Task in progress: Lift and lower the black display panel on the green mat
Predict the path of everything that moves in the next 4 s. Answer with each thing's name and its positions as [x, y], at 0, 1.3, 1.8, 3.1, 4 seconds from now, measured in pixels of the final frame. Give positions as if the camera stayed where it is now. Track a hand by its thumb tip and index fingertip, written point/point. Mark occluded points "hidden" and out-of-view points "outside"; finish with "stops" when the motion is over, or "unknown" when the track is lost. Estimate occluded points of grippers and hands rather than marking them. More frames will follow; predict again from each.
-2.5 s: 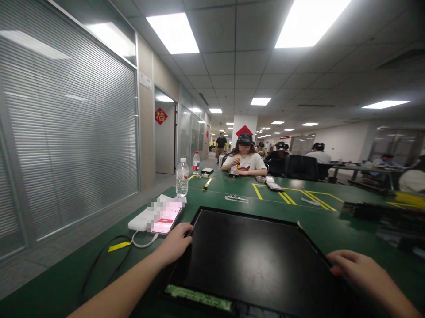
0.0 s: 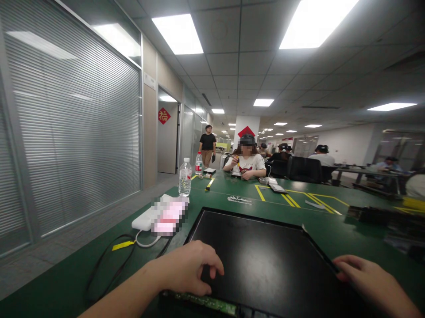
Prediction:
black display panel: [258, 261] [258, 261] [258, 261] [260, 250] [260, 249]
left hand: [208, 299]/[224, 282] [207, 249]/[213, 244] [188, 241]/[200, 230] [195, 227]/[196, 218] [202, 224]/[196, 214]
right hand: [335, 262]/[332, 267] [334, 261]/[333, 266] [344, 258]/[340, 265] [336, 265]/[334, 269] [338, 265]/[334, 270]

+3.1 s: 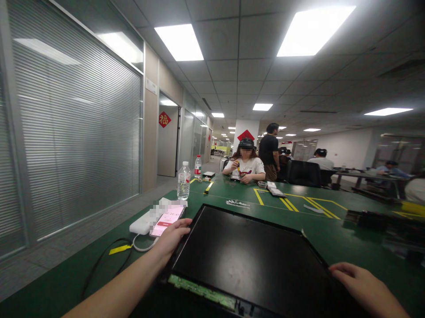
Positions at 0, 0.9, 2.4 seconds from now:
left hand: [191, 231]/[192, 221] [198, 227]/[193, 218] [203, 228]/[200, 223]

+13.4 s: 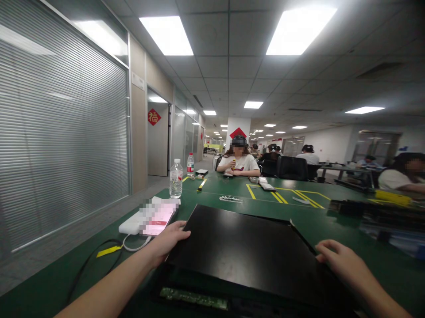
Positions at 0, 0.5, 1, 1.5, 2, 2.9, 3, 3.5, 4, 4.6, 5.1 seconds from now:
black display panel: [246, 248] [245, 249] [244, 249] [244, 249] [244, 249] [245, 249] [245, 249] [245, 256] stops
left hand: [196, 233]/[193, 225] [197, 233]/[198, 224] [193, 238]/[195, 225] [191, 237]/[191, 225] [190, 238]/[191, 226] [192, 235]/[193, 227] [193, 234]/[194, 226] [188, 242]/[190, 233] [188, 247]/[193, 231] [188, 255]/[196, 235] [191, 276]/[201, 248]

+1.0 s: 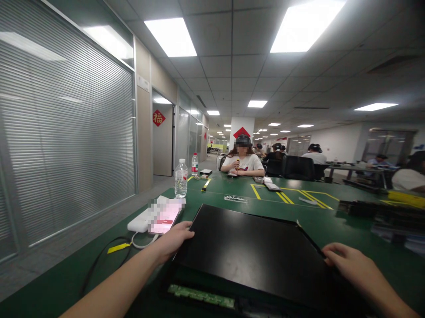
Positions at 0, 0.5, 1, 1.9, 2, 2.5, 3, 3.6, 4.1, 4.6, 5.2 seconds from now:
left hand: [200, 237]/[201, 224] [198, 236]/[198, 224] [197, 237]/[198, 225] [199, 234]/[200, 226] [201, 233]/[201, 225] [195, 240]/[197, 232] [195, 246]/[200, 230] [196, 253]/[203, 234] [199, 274]/[208, 247] [186, 241]/[201, 226] [182, 239]/[198, 238]

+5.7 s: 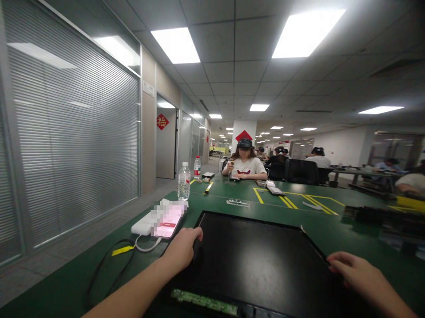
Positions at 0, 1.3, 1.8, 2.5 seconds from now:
left hand: [185, 244]/[201, 243] [192, 240]/[195, 228] [202, 230]/[195, 224] [199, 239]/[202, 232]

